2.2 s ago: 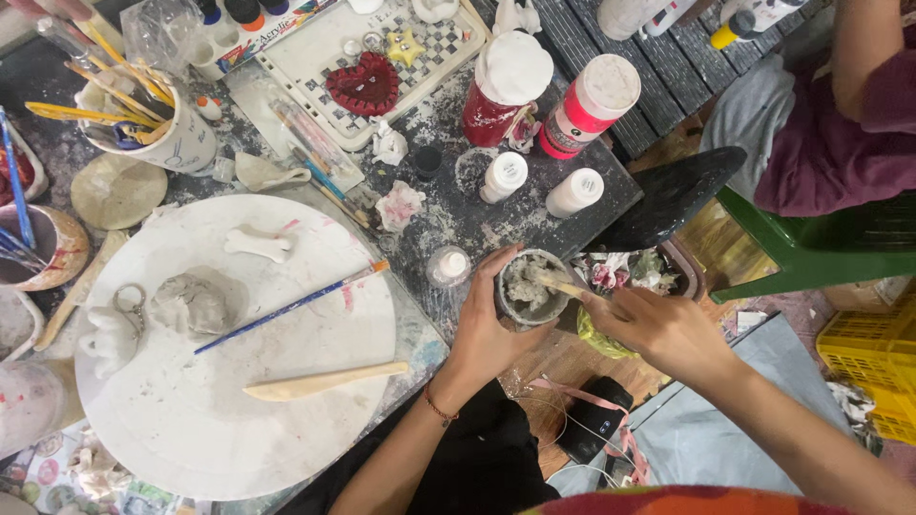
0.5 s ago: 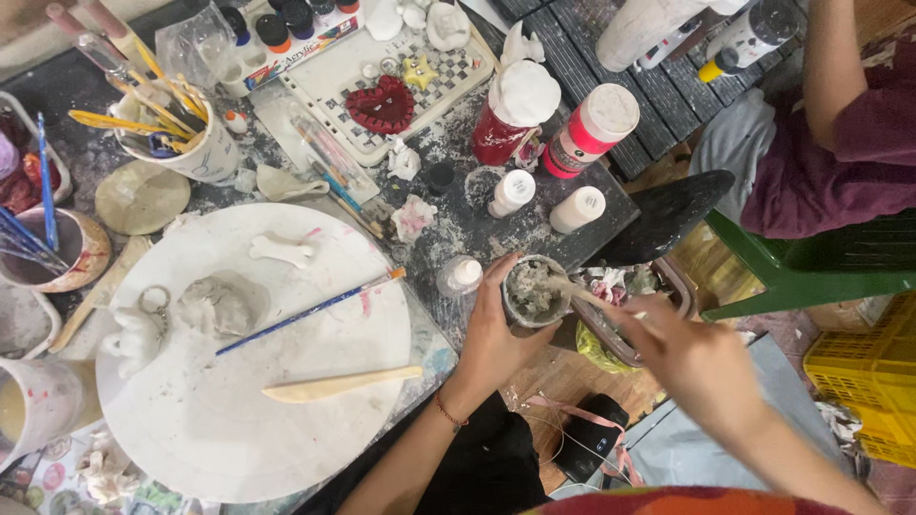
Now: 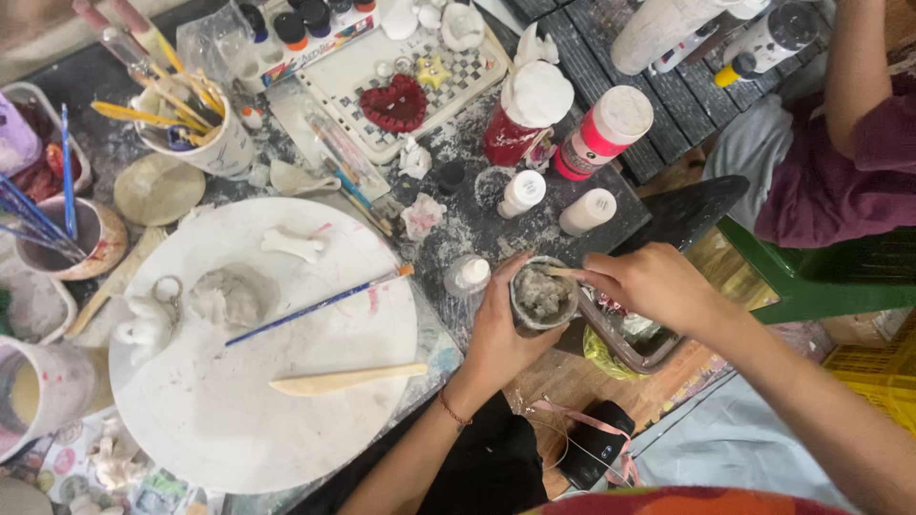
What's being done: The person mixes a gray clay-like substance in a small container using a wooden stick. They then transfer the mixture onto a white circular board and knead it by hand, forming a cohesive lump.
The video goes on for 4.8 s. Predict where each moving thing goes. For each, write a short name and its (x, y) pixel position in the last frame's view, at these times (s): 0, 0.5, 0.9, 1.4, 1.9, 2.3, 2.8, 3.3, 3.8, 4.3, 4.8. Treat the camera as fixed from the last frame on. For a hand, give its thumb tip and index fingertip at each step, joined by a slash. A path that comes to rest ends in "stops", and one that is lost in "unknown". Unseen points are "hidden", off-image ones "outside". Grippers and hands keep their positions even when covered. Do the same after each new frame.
wooden mixing stick: (575, 273) (560, 299) (588, 317) (571, 316) (564, 306) (587, 309) (561, 314) (568, 290) (553, 292) (572, 294) (586, 308)
right hand: (584, 283)/(596, 277) (614, 319)/(576, 301) (587, 319)/(595, 323) (671, 304)/(641, 350) (649, 290)/(627, 339) (695, 288)/(665, 347) (637, 323)/(605, 354) (625, 286)/(602, 315) (598, 284)/(580, 299) (680, 290)/(647, 331) (684, 313)/(659, 350)

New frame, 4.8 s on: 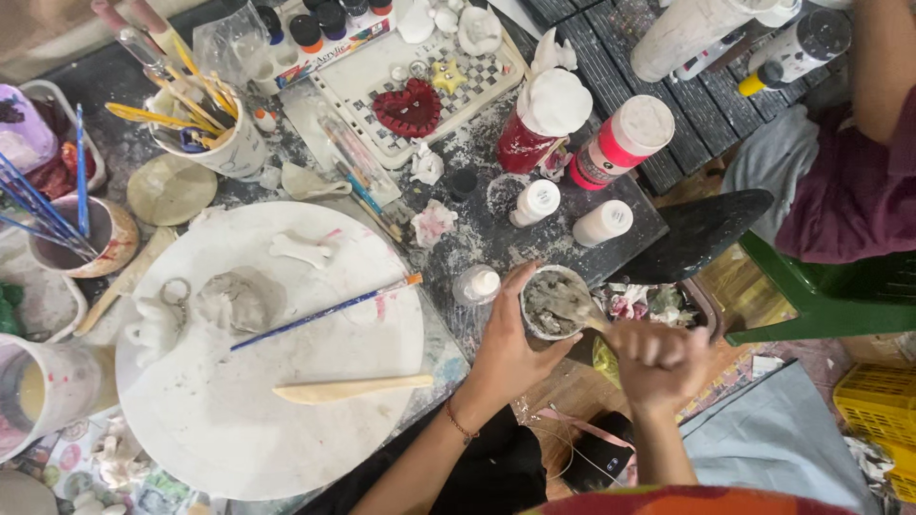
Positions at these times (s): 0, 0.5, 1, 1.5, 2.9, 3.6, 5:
wooden mixing stick: (595, 323) (620, 332) (577, 328) (582, 308) (647, 298) (667, 317) (610, 318)
right hand: (698, 335)/(670, 370) (747, 344)/(707, 379) (673, 339)/(631, 363) (718, 264)/(671, 305) (783, 280)/(739, 303) (815, 332)/(759, 336) (683, 291)/(687, 288)

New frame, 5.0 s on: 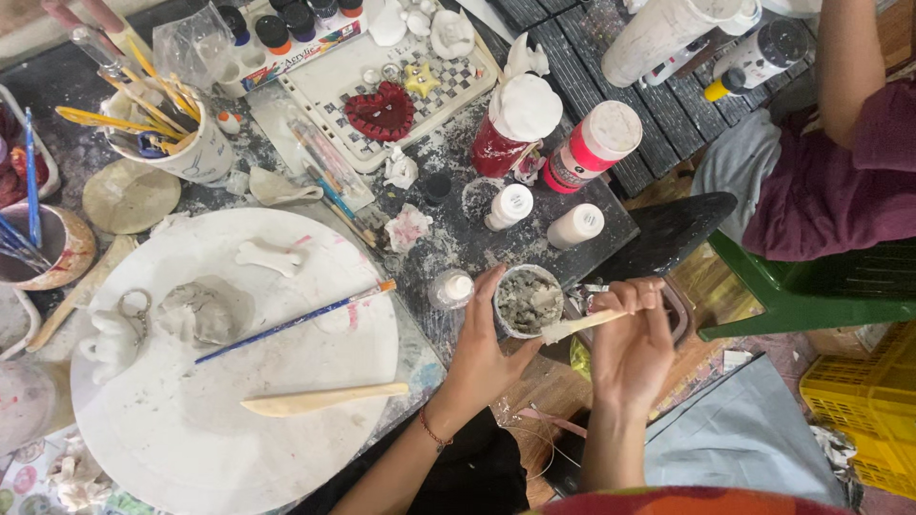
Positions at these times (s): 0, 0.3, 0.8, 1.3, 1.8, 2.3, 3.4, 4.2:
wooden mixing stick: (585, 322) (579, 316) (591, 305) (575, 318) (578, 323) (637, 340) (569, 261) (589, 301)
right hand: (655, 294)/(660, 292) (645, 291)/(631, 286) (650, 324)/(620, 325) (613, 340)/(596, 331) (616, 357)/(609, 337) (674, 359)/(663, 348) (550, 263)/(560, 252) (586, 294)/(578, 304)

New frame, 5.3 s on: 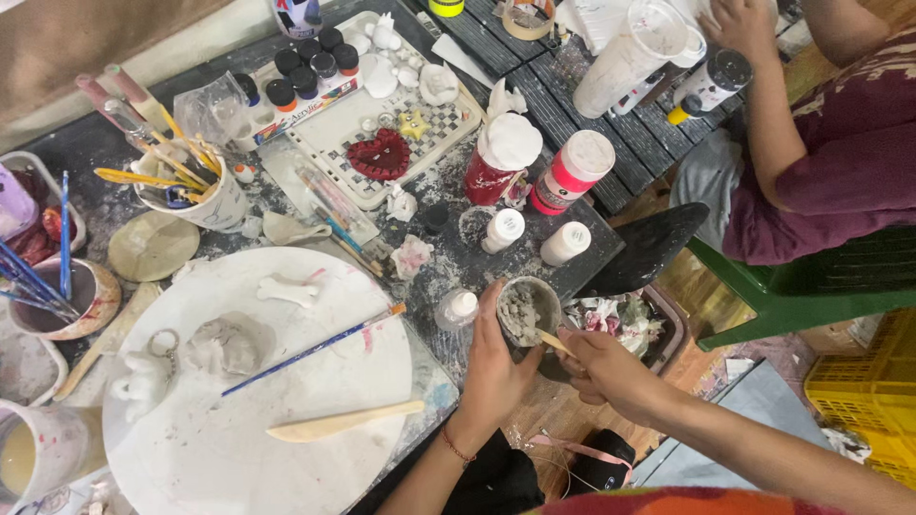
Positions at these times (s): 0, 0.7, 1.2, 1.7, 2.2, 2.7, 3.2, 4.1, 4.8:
wooden mixing stick: (555, 342) (565, 344) (569, 336) (567, 334) (556, 337) (555, 330) (591, 340) (553, 303) (548, 318)
right hand: (564, 335)/(563, 361) (575, 334)/(577, 359) (574, 343)/(574, 367) (595, 344)/(595, 348) (573, 348)/(569, 341) (585, 340)/(582, 337) (624, 349)/(624, 349) (574, 333)/(583, 322) (569, 335)/(563, 333)

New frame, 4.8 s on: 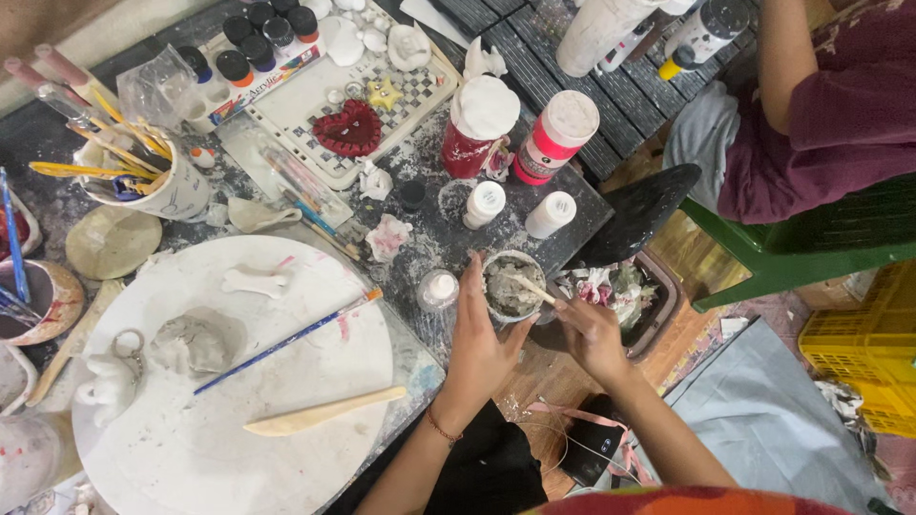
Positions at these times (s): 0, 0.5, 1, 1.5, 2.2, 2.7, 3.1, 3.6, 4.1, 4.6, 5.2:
wooden mixing stick: (538, 290) (563, 302) (599, 304) (565, 313) (575, 356) (566, 323) (560, 330) (542, 350) (548, 302) (511, 280) (514, 297)
left hand: (535, 318)/(471, 255) (534, 317)/(475, 255) (533, 317)/(470, 257) (532, 325)/(464, 260) (466, 362)/(509, 284) (473, 374)/(515, 295) (476, 371)/(518, 293) (478, 380)/(513, 288) (503, 355)/(455, 295) (520, 323)/(453, 267) (519, 326)/(457, 267)
right hand: (560, 307)/(554, 305) (592, 330)/(583, 310) (637, 333)/(621, 316) (590, 338)/(603, 325) (591, 368)/(599, 358) (602, 366)/(619, 350) (594, 371)/(608, 350) (577, 392)/(587, 372) (578, 339)/(581, 314) (542, 302)/(538, 286) (556, 314)/(538, 294)

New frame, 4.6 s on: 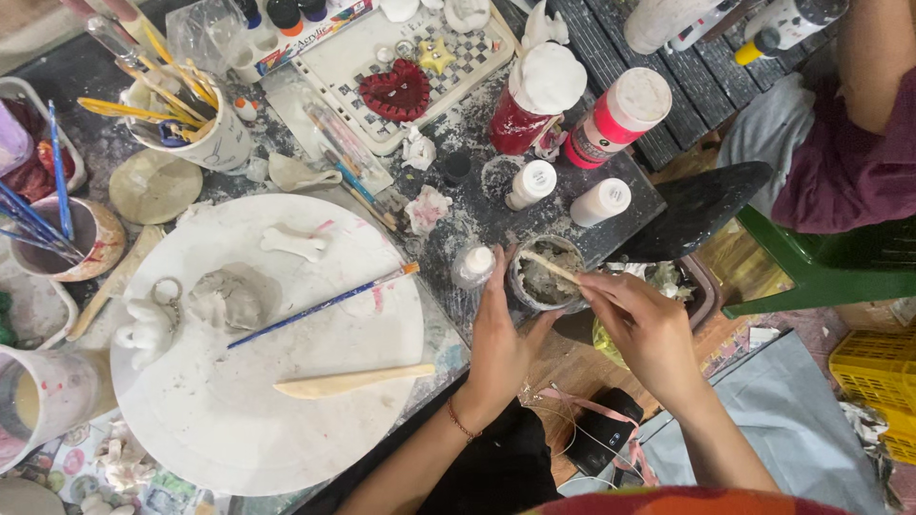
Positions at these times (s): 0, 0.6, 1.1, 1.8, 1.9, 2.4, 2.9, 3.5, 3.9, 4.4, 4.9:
wooden mixing stick: (557, 269) (555, 284) (621, 274) (560, 264) (586, 266) (616, 287) (552, 294) (651, 302) (580, 271) (622, 285) (612, 279)
left hand: (558, 314)/(497, 247) (556, 317)/(501, 248) (562, 315)/(498, 248) (559, 319)/(509, 250) (559, 317)/(507, 248) (565, 310)/(507, 242) (564, 315)/(511, 244) (567, 313)/(514, 247) (566, 316)/(516, 249) (571, 307)/(520, 244) (546, 374)/(517, 312)
right hand: (586, 296)/(585, 279) (599, 311)/(582, 287) (670, 301)/(659, 284) (576, 282)/(585, 270) (572, 283)/(587, 271) (630, 287)/(643, 282) (580, 309)/(570, 326) (667, 292)/(662, 293) (577, 266)/(591, 267) (641, 272)/(635, 278) (628, 271)/(630, 264)

